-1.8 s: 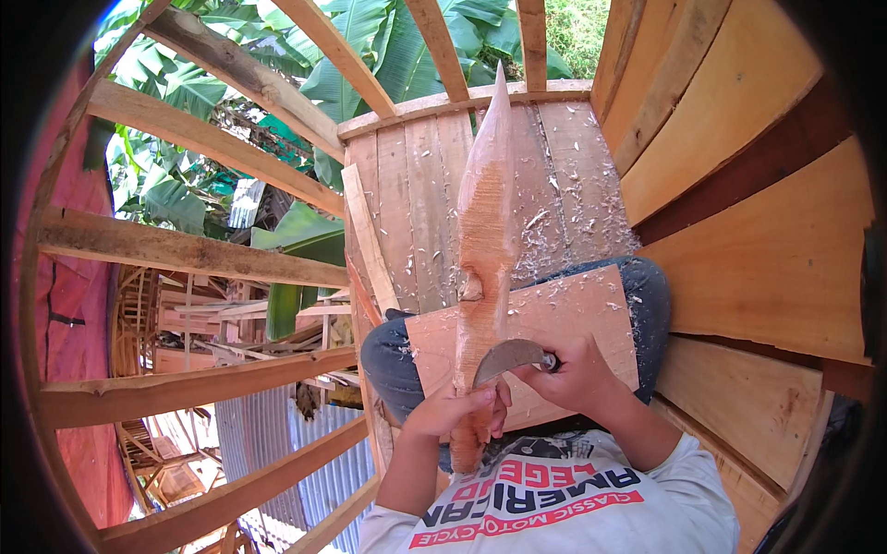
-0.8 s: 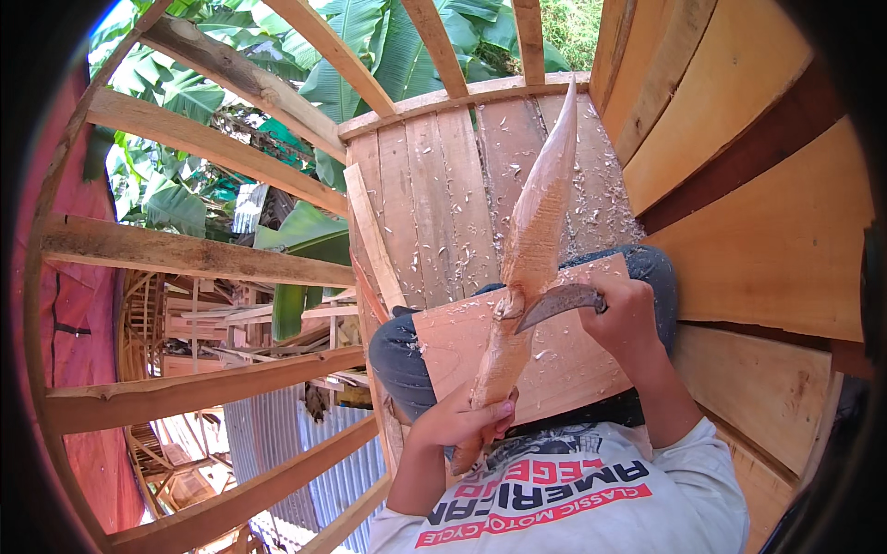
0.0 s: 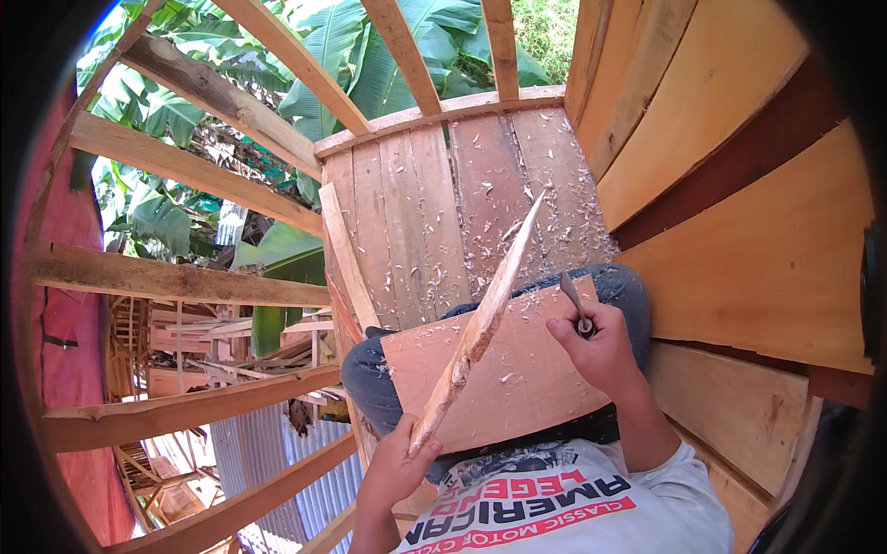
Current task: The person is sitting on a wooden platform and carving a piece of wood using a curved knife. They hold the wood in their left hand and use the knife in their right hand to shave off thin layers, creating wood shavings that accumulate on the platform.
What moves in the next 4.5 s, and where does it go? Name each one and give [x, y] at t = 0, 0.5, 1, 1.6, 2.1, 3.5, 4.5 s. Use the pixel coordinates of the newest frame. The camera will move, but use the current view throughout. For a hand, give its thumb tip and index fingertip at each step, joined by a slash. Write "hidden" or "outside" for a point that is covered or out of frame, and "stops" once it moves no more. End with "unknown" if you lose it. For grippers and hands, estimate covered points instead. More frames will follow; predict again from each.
pointed carved wooden piece: [475, 337] [486, 410] [506, 415] [508, 422] [504, 429] [511, 429] [513, 433]
curved knife: [577, 303] [502, 377] [508, 362] [532, 355] [533, 393] [535, 405] [539, 405]
left hand: [439, 443]/[423, 434] [452, 499]/[459, 492] [462, 502]/[463, 493] [470, 507]/[443, 499] [468, 509]/[437, 502] [460, 489]/[437, 502] [455, 494]/[438, 500]
right hand: [550, 321]/[564, 331] [507, 387]/[544, 387] [510, 372]/[551, 376] [533, 364]/[577, 370] [536, 397]/[578, 394] [539, 412]/[583, 409] [542, 412]/[583, 411]

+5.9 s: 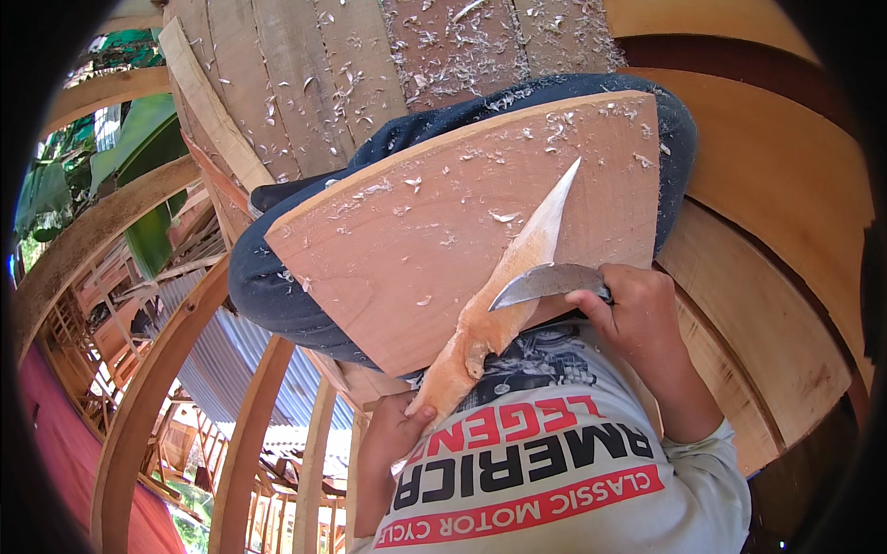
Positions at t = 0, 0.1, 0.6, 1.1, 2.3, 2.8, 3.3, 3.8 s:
pointed carved wooden piece: [495, 307] [497, 307] [500, 310] [496, 309] [465, 299] [451, 302] [437, 307] [437, 295]
curved knife: [556, 278] [562, 266] [564, 248] [569, 231] [579, 226] [569, 230] [500, 302] [505, 271]
left hand: [436, 406]/[431, 406] [435, 407]/[431, 409] [433, 400]/[428, 405] [425, 396]/[435, 407] [409, 370]/[427, 379] [411, 368]/[424, 371] [412, 366]/[426, 366] [404, 405]/[411, 387]
right hand: [567, 300]/[612, 300] [571, 284]/[616, 285] [577, 266]/[620, 275] [578, 252]/[619, 262] [596, 251]/[625, 259] [584, 256]/[615, 257] [519, 326]/[558, 304] [527, 294]/[564, 283]

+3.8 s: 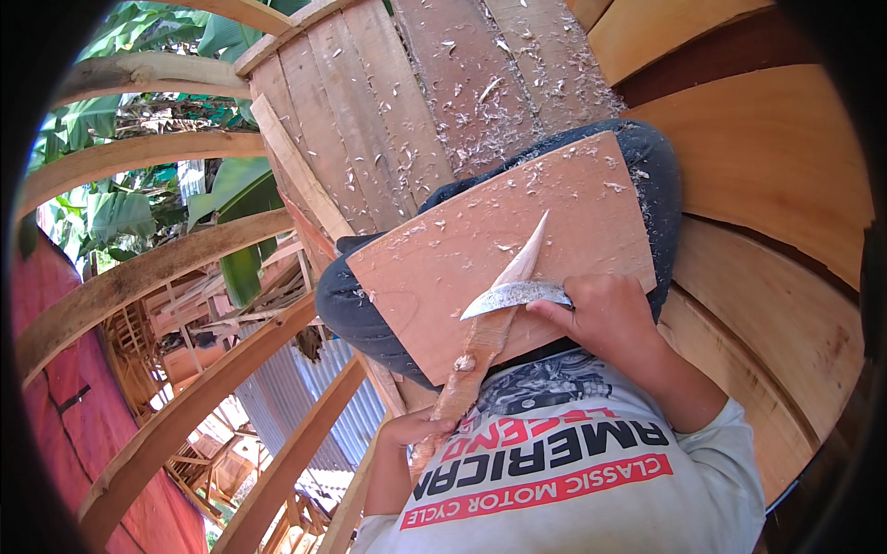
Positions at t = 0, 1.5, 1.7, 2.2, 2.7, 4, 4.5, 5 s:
pointed carved wooden piece: [488, 332] [514, 336] [515, 334] [519, 333] [510, 327] [508, 313] stops
curved knife: [523, 292] [551, 280] [572, 234] [574, 252] [556, 261] [553, 262] [544, 268] [621, 172]
left hand: [451, 425]/[462, 414] [474, 436]/[480, 430] [475, 436]/[478, 428] [475, 435]/[481, 429] [474, 427]/[486, 415] stops
right hand: [538, 308]/[576, 303] [571, 283]/[613, 288] [587, 250]/[626, 258] [587, 268]/[626, 281] [565, 281]/[607, 284] [569, 277]/[608, 276] [553, 284]/[598, 271] [632, 197]/[667, 217]

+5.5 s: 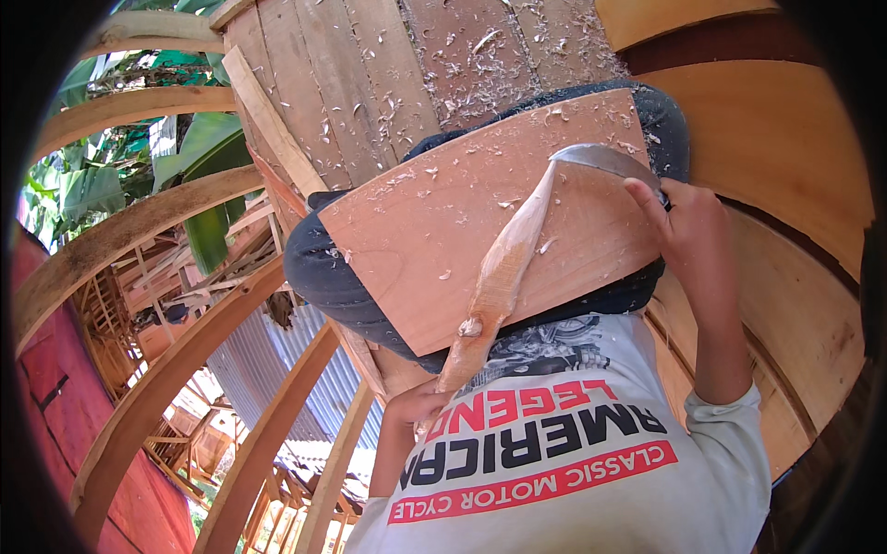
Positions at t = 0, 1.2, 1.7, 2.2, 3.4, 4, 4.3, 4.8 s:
pointed carved wooden piece: [496, 288] [507, 287] [508, 299] [504, 297] [492, 306] [502, 287] [489, 283] [508, 288]
curved knife: [614, 162] [552, 226] [653, 137] [646, 141] [606, 137] [638, 106] [653, 102] [632, 112]
left hand: [458, 397]/[472, 382] [465, 393]/[478, 378] [463, 399]/[474, 384] [460, 405]/[474, 392] [462, 412]/[457, 397] [466, 401]/[456, 385] stops
right hand: [624, 184]/[658, 210] [574, 233]/[616, 238] [650, 161]/[680, 197] [645, 167]/[673, 200] [624, 165]/[626, 176] [585, 167]/[579, 172] [596, 158]/[593, 164] [589, 186]/[582, 178]

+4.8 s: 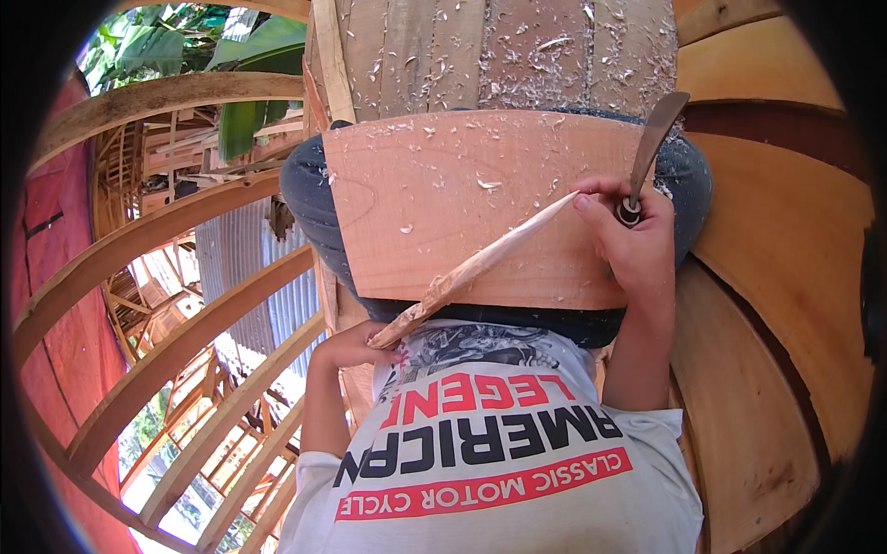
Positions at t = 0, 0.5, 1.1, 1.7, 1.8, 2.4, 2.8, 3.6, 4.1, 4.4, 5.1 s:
pointed carved wooden piece: [471, 269] [480, 269] [490, 276] [505, 290] [511, 306] [519, 323] [517, 323] [520, 328] [519, 330] [516, 329] [505, 320]
curved knife: [649, 150] [676, 150] [682, 162] [601, 189] [626, 200] [603, 255] [610, 252] [652, 236] [657, 245] [645, 241] [691, 217]
right hand: [577, 201]/[574, 191] [585, 198]/[588, 184] [597, 197]/[604, 182] [595, 214]/[630, 253] [616, 219]/[643, 262] [596, 271]/[630, 305] [603, 266]/[629, 299] [636, 263]/[652, 301] [635, 259]/[649, 299] [623, 259]/[638, 292] [678, 239]/[692, 289]

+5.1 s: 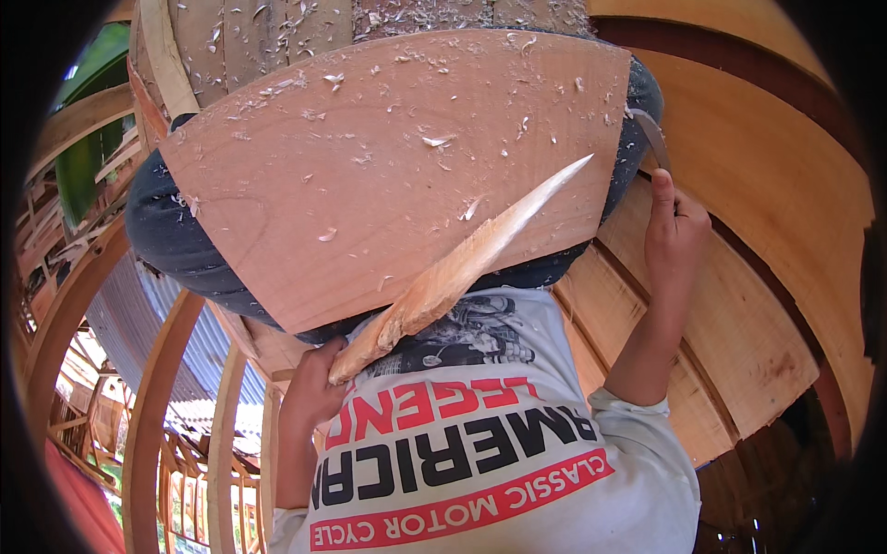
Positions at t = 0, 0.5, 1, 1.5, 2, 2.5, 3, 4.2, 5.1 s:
pointed carved wooden piece: [446, 280] [414, 253] [402, 264] [390, 262] [403, 282] [401, 282] [416, 280] [435, 287] [440, 278]
curved knife: [654, 140] [603, 156] [596, 151] [582, 173] [579, 184] [506, 264] [596, 219] [578, 239] [673, 223]
left hand: [351, 372]/[346, 349] [345, 371]/[350, 351] [326, 382]/[340, 360] [307, 388]/[335, 359] [317, 391]/[351, 362] [319, 384]/[354, 358] [318, 386]/[353, 357] [316, 370]/[359, 343] [323, 366]/[358, 342]
right hand: [650, 166]/[657, 208] [604, 187]/[601, 217] [596, 179]/[594, 214] [583, 203]/[583, 225] [572, 207]/[593, 225] [526, 267]/[555, 262] [588, 237]/[594, 235] [562, 253]/[579, 242] [653, 241]/[634, 253]

